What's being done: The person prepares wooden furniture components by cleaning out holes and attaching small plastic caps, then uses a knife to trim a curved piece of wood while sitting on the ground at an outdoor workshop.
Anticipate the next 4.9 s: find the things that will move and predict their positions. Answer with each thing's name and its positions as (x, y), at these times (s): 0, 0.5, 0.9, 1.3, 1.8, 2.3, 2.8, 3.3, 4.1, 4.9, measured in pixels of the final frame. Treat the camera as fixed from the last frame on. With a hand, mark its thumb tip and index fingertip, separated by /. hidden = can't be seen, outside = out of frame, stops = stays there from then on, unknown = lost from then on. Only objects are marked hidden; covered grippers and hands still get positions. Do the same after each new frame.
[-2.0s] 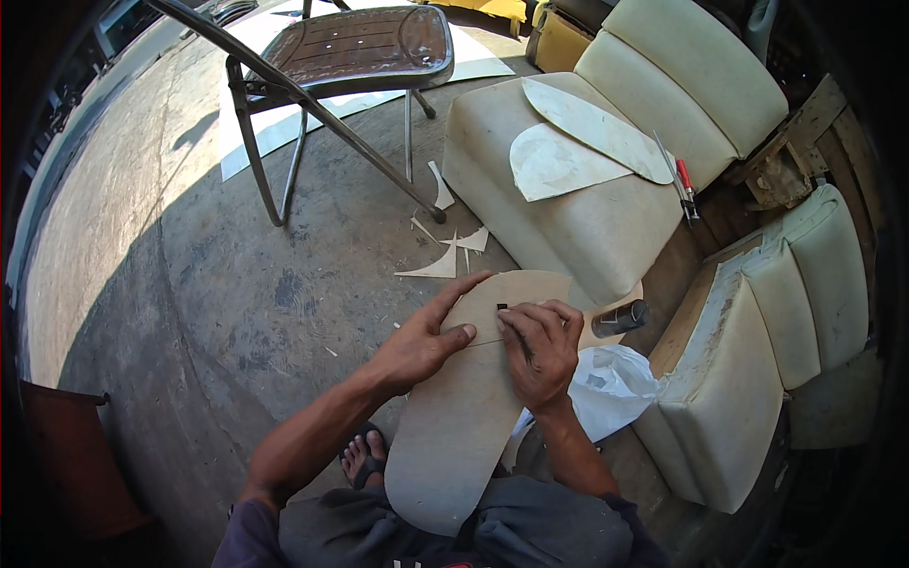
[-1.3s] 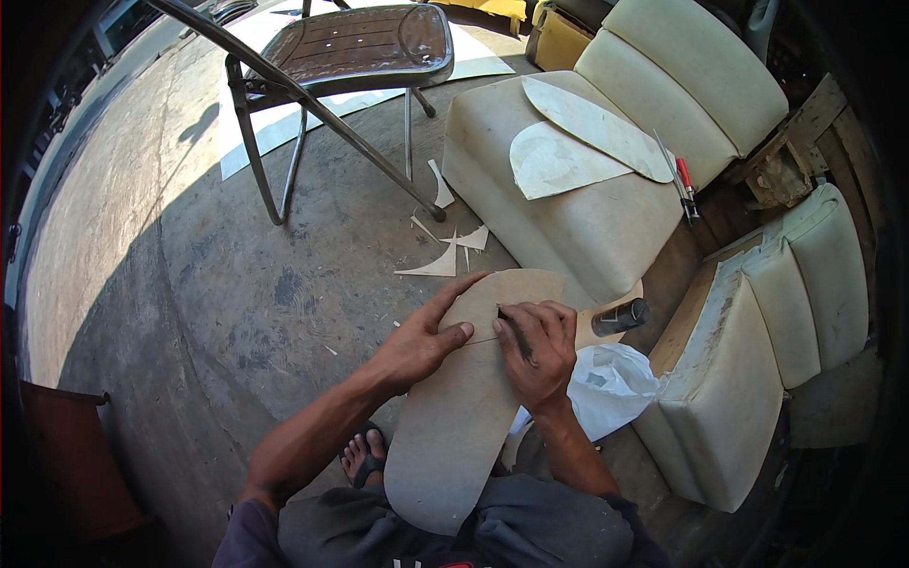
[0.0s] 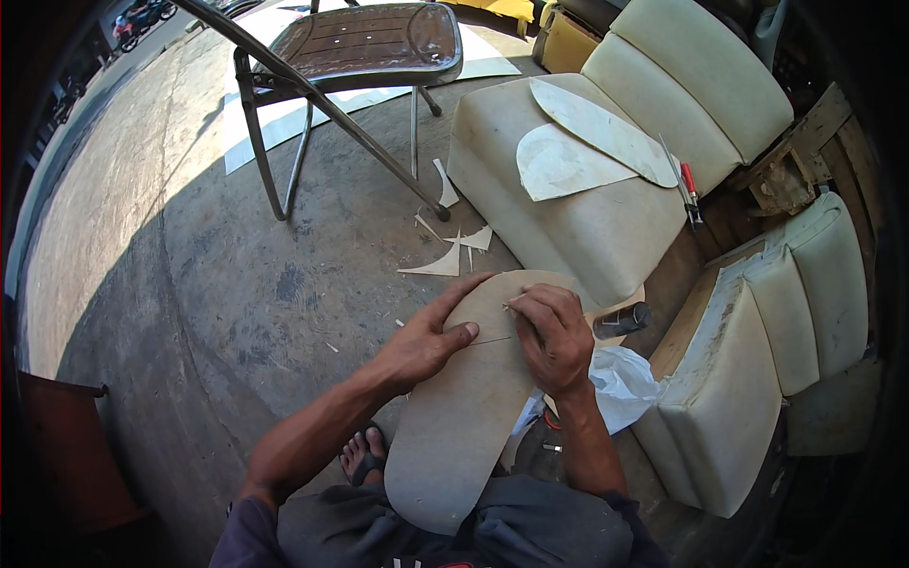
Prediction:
curved wooden panel: (463, 395) (461, 395) (463, 395) (460, 395) (462, 396) (462, 400) (462, 399) (461, 398) (461, 399) (439, 356)
small black plastic cap: (508, 307) (502, 309) (505, 306) (502, 305) (504, 306) (505, 308) (506, 308) (504, 309) (504, 308) (538, 331)
left hand: (481, 329)/(488, 275) (479, 327)/(481, 277) (482, 328)/(487, 276) (474, 327)/(482, 276) (478, 330)/(487, 278) (477, 330)/(489, 280) (477, 331)/(489, 279) (476, 330)/(488, 280) (484, 339)/(488, 279) (433, 299)/(434, 262)
right hand: (521, 318)/(515, 301) (514, 326)/(522, 307) (507, 321)/(520, 304) (505, 319)/(515, 301) (508, 319)/(517, 302) (510, 321)/(519, 302) (510, 321)/(520, 303) (507, 323)/(516, 304) (506, 322)/(515, 303) (542, 331)/(543, 328)

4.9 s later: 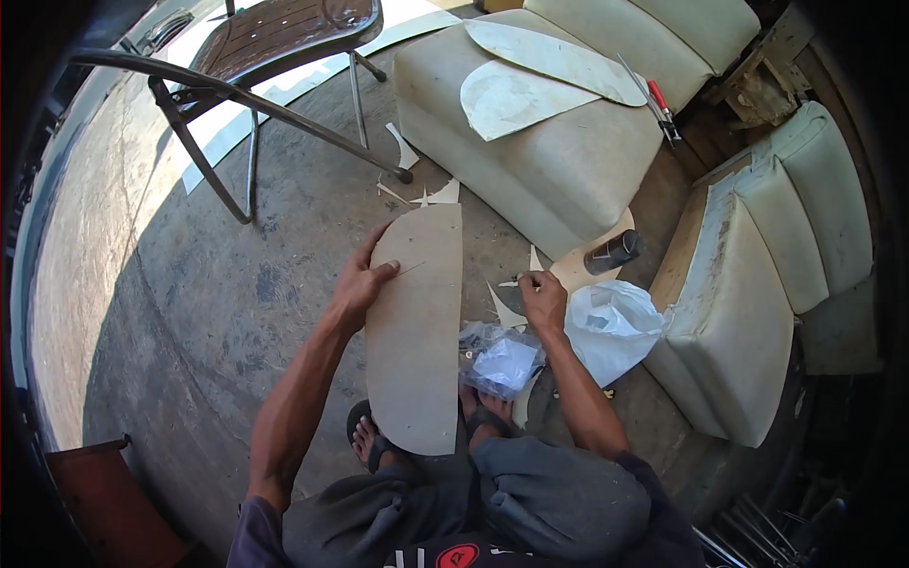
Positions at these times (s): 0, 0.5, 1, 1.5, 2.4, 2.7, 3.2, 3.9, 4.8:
curved wooden panel: (418, 327) (392, 351) (379, 280) (388, 293) (384, 296) (379, 297) (378, 298) (379, 296) (372, 300)
yellow utility knife: (563, 394) (563, 394) (489, 296) (393, 274) (378, 266) (372, 269) (370, 266) (373, 265) (361, 268)
left hand: (397, 270)/(392, 232) (361, 290)/(360, 285) (330, 253)/(326, 245) (357, 282)/(352, 272) (355, 267)/(348, 260) (356, 271)/(349, 264) (358, 272)/(350, 261) (362, 277)/(356, 263) (351, 275)/(345, 266)
right hand: (522, 277)/(523, 274) (584, 403)/(587, 384) (495, 319)/(490, 304) (401, 291)/(398, 261) (385, 278)/(384, 265) (378, 277)/(383, 274) (377, 275)/(381, 273) (382, 280)/(386, 273) (370, 281)/(373, 275)

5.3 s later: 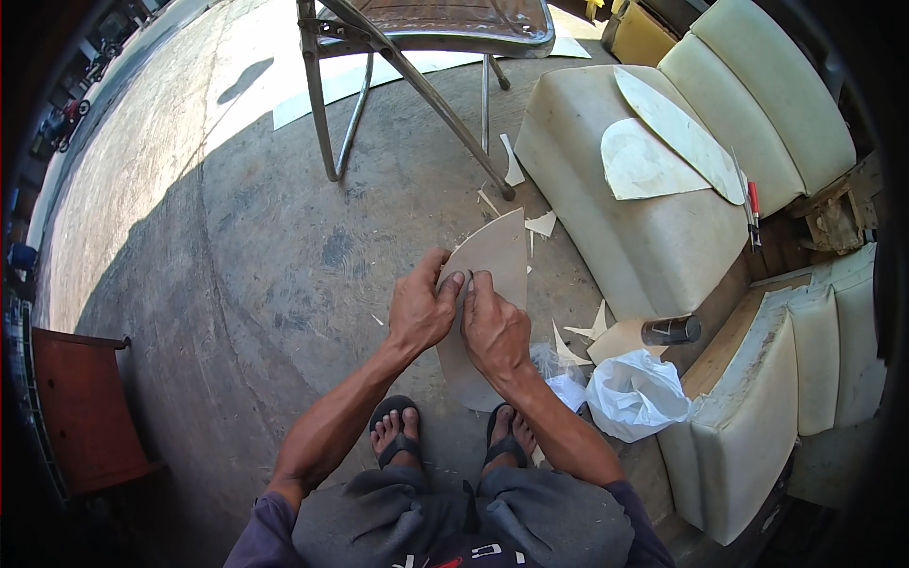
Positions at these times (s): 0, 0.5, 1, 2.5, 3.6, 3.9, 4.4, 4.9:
curved wooden panel: (463, 310) (462, 311) (465, 335) (467, 307) (489, 313) stops
yellow utility knife: (472, 277) (472, 277) hidden (475, 279) (555, 280) (559, 273) (560, 275) (567, 262)
left hand: (458, 274)/(450, 261) (458, 276)/(451, 261) (466, 281)/(456, 264) (453, 279)/(447, 265) (470, 273)/(463, 255) (473, 273)/(465, 255) (476, 273)/(471, 253) (481, 267)/(476, 251)
right hand: (472, 293)/(477, 286) (471, 293)/(477, 288) (472, 294)/(480, 291) (475, 293)/(483, 289) (513, 280)/(513, 268) (522, 276)/(514, 264) (525, 276)/(516, 261) (525, 269)/(518, 253)

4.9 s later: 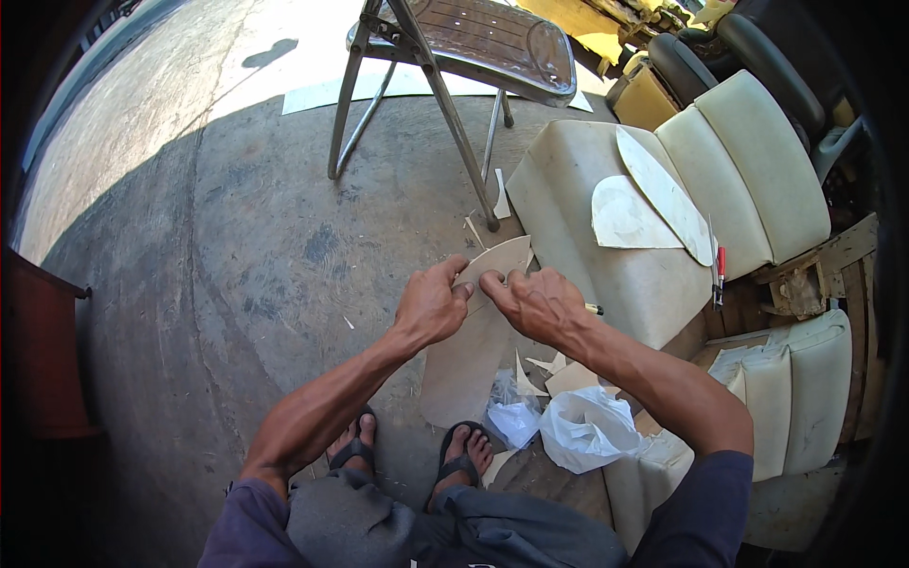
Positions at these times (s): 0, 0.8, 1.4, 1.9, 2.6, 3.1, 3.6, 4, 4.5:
curved wooden panel: (473, 334) (476, 329) (483, 328) (471, 325) (461, 328) (468, 324) (462, 324) stops
yellow utility knife: (547, 294) (553, 323) (547, 397) (495, 352) (482, 305) (493, 303) (488, 341) (492, 353) (481, 353)
left hand: (467, 286)/(464, 270) (472, 292)/(470, 284) (465, 286)/(470, 263) (466, 287)/(467, 276) (464, 296)/(466, 281) (461, 291)/(460, 274) (461, 292)/(463, 276) (456, 293)/(458, 276) (450, 295)/(451, 278)
right hand: (507, 294)/(503, 279) (542, 323)/(546, 328) (542, 394)/(546, 393) (489, 316)/(493, 316) (476, 309)/(485, 309) (489, 310)/(492, 306) (481, 307)/(488, 308) (484, 301)/(479, 306) (476, 301)/(466, 314)

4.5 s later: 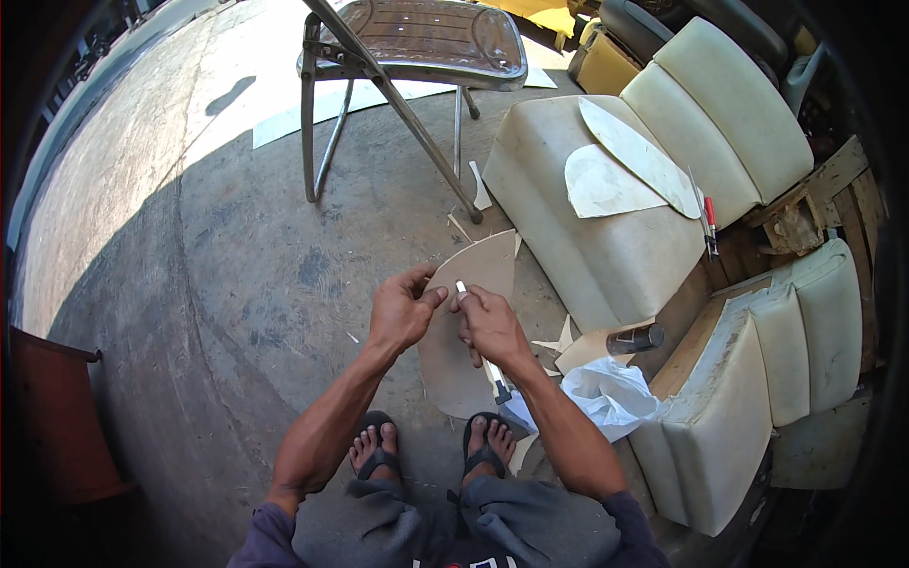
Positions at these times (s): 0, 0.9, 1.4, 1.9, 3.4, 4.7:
curved wooden panel: (454, 319) (453, 319) (460, 318) (419, 317) (448, 394) (443, 395)
yellow utility knife: (481, 342) (460, 287) (539, 348) (547, 360) (572, 372) (572, 372)
left hand: (443, 292)/(441, 275) (443, 290)/(443, 273) (442, 275)/(433, 264) (414, 263)/(402, 249) (470, 319)/(464, 304) (469, 320)/(460, 301)
right hand: (468, 293)/(462, 307) (463, 304)/(472, 300) (535, 309)/(536, 312) (539, 354)/(538, 349) (488, 326)/(493, 308) (492, 332)/(482, 305)

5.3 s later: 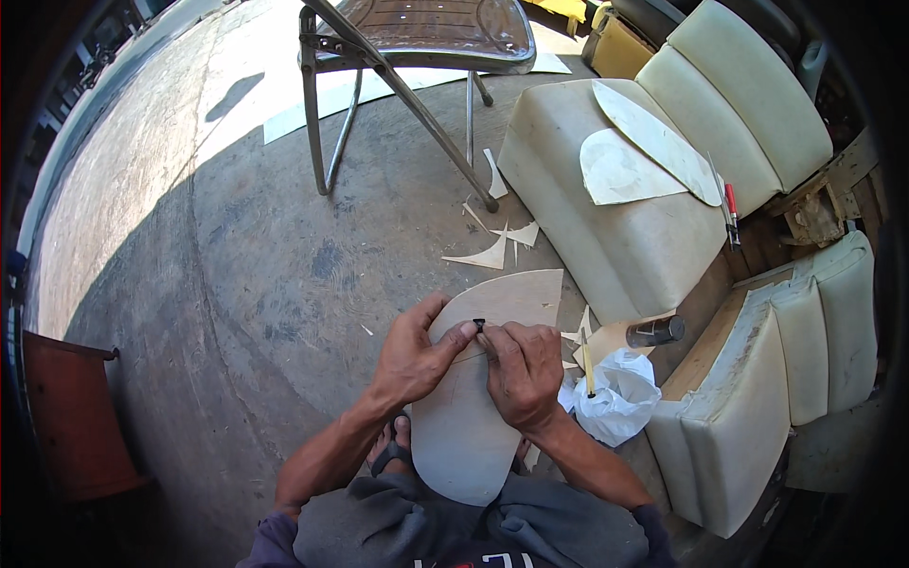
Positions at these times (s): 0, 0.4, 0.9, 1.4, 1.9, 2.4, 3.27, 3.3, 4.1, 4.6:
curved wooden panel: (469, 386) (473, 385) (469, 389) (467, 389) (466, 387) (467, 387) (437, 372) (439, 371) (456, 389) (460, 389)
yellow utility knife: (588, 366) (588, 366) (588, 366) (588, 366) (588, 366) (588, 366) (579, 342) (573, 337) (503, 329) (501, 333)
left hand: (473, 328)/(465, 317) (470, 332)/(466, 321) (465, 328)/(461, 315) (463, 328)/(461, 319) (461, 329)/(460, 321) (458, 328)/(457, 321) (467, 311)/(465, 292) (470, 312)/(467, 293) (487, 328)/(481, 312) (490, 331)/(486, 316)
right hand: (488, 342)/(492, 329) (485, 342)/(496, 334) (482, 339)/(493, 332) (482, 341)/(492, 334) (481, 340)/(490, 332) (504, 327)/(512, 315) (573, 352)/(579, 339) (567, 348)/(571, 336) (505, 329)/(510, 328) (506, 328)/(503, 332)

